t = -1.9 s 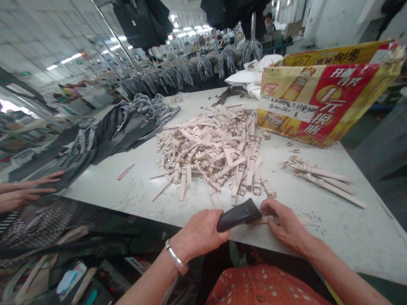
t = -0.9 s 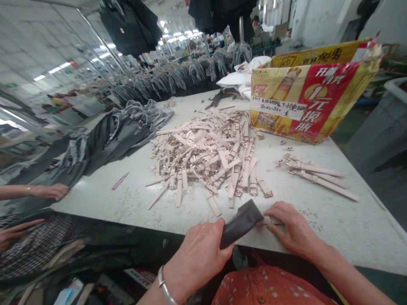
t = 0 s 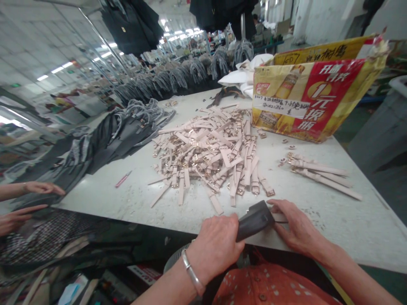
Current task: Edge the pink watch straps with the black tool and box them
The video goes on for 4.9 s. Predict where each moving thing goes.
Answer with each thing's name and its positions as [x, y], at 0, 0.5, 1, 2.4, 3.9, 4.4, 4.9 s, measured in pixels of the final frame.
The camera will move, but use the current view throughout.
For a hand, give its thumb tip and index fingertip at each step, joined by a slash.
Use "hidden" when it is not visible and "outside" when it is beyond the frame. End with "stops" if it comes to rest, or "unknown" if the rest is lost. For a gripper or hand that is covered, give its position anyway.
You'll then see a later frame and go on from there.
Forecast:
black handheld edging tool: [253, 222] [234, 226] [231, 221] [247, 227] [245, 228] [235, 235] [226, 241]
pink buckled watch strap: [279, 218] [272, 218] [269, 221] [276, 228] [289, 224] [312, 174] [314, 172]
pink buckled watch strap: [263, 181] [263, 181] [263, 181] [263, 181] [263, 181] [263, 181] [263, 193]
left hand: [237, 237]/[235, 233] [225, 243]/[220, 241] [224, 239]/[217, 239] [236, 246]/[229, 244] [235, 247]/[230, 245] unknown
right hand: [276, 223]/[268, 204] [275, 223]/[269, 214] [274, 224]/[269, 224] [282, 232]/[285, 230] [286, 227]/[281, 222] [306, 174]/[299, 164] [265, 198]/[264, 197]

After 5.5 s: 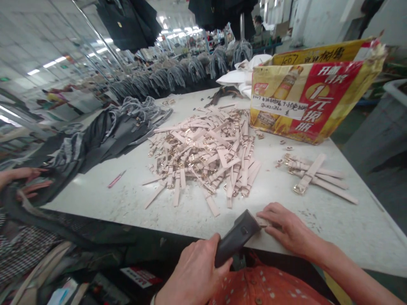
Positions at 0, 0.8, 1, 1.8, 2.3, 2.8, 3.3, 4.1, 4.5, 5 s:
black handheld edging tool: [237, 237] [251, 224] [235, 225] [226, 226] [229, 235] [226, 237] [240, 233] [232, 237] [243, 226] [233, 235]
pink buckled watch strap: [266, 224] [272, 218] [267, 220] [263, 218] [265, 226] [264, 225] [277, 220] [275, 221] [278, 220] [270, 221]
left hand: [225, 259]/[221, 254] [238, 239]/[232, 238] [225, 244]/[219, 240] [217, 246]/[210, 247] [217, 258]/[212, 253] [215, 259]/[210, 254] [224, 254]/[221, 253] [220, 257]/[215, 256] [230, 245]/[225, 245] [222, 258]/[216, 257]
right hand: [268, 228]/[258, 222] [274, 225]/[267, 219] [274, 225]/[266, 218] [273, 217]/[266, 219] [266, 228]/[259, 226] [262, 225]/[263, 231] [262, 217]/[263, 222] [263, 212]/[265, 217] [264, 211]/[265, 218] [272, 220]/[263, 216]

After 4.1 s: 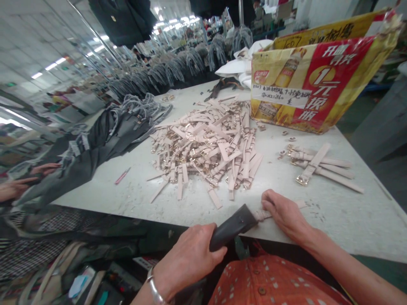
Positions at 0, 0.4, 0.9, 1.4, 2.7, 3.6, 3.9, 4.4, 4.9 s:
black handheld edging tool: [233, 227] [244, 217] [234, 226] [231, 224] [249, 213] [238, 221] [242, 228] [261, 224] [257, 221]
pink buckled watch strap: [276, 211] [278, 210] [271, 212] [267, 212] [276, 208] [272, 210] [273, 209] [276, 208] [273, 203]
left hand: [222, 246]/[217, 245] [231, 235]/[227, 235] [224, 247]/[218, 247] [221, 245]/[215, 243] [238, 231]/[232, 231] [227, 240]/[219, 238] [230, 246]/[226, 247] [246, 242]/[242, 234] [243, 238]/[239, 235]
right hand: [264, 204]/[266, 208] [265, 202]/[266, 209] [273, 211]/[264, 207] [269, 209]/[259, 208] [277, 206]/[261, 192] [282, 202]/[270, 196] [285, 209]/[274, 208] [286, 210]/[273, 207] [280, 203]/[276, 209]

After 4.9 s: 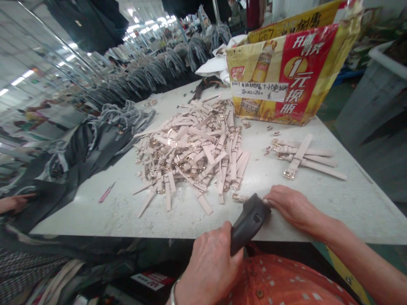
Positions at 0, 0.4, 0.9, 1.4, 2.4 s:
black handheld edging tool: [249, 223] [247, 225] [241, 243] [232, 244] [221, 221]
pink buckled watch strap: [263, 202] [261, 199] [258, 207] [252, 214] [259, 208]
left hand: [235, 244]/[232, 240] [230, 247]/[229, 244] [225, 266]/[223, 264] [218, 272]/[217, 268] [213, 243]/[210, 241]
right hand: [270, 200]/[267, 207] [266, 197]/[270, 208] [262, 208]/[267, 218] [254, 218]/[254, 224] [270, 214]/[274, 217]

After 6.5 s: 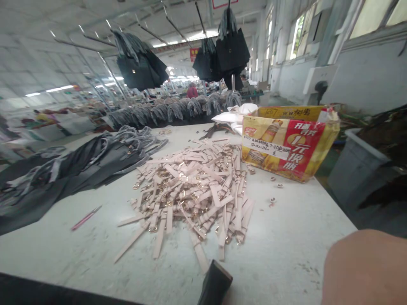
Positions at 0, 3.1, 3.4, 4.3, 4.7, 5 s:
pink buckled watch strap: hidden [266, 274] [252, 265] [265, 283] [259, 285] [262, 285]

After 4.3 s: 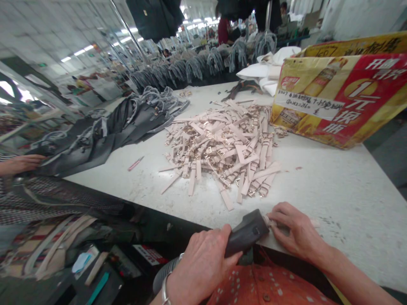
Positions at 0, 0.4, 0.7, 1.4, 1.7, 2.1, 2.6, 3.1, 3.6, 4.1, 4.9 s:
black handheld edging tool: [245, 234] [239, 231] [243, 232] [241, 231] [244, 234] [243, 233] [244, 232] [244, 233] [246, 222] [246, 220] [254, 231]
pink buckled watch strap: [280, 223] [274, 223] [277, 223] [275, 222] [275, 223] [279, 225] [285, 225] [281, 231] [280, 229] [278, 223] [288, 231]
left hand: [236, 252]/[230, 240] [230, 250]/[225, 240] [232, 248]/[226, 243] [234, 250]/[226, 244] [236, 254]/[228, 244] [235, 254]/[227, 246] [236, 253]/[228, 245] [234, 253]/[228, 245] [237, 239]/[230, 237] [238, 239]/[229, 236] [242, 249]/[235, 240]
right hand: [276, 226]/[266, 223] [271, 225]/[266, 222] [272, 224]/[267, 223] [272, 223]/[269, 221] [272, 223]/[269, 226] [273, 212]/[273, 218] [292, 207]/[289, 205] [275, 232]/[272, 226] [278, 232]/[274, 227] [284, 226]/[280, 229] [284, 234]/[280, 226]

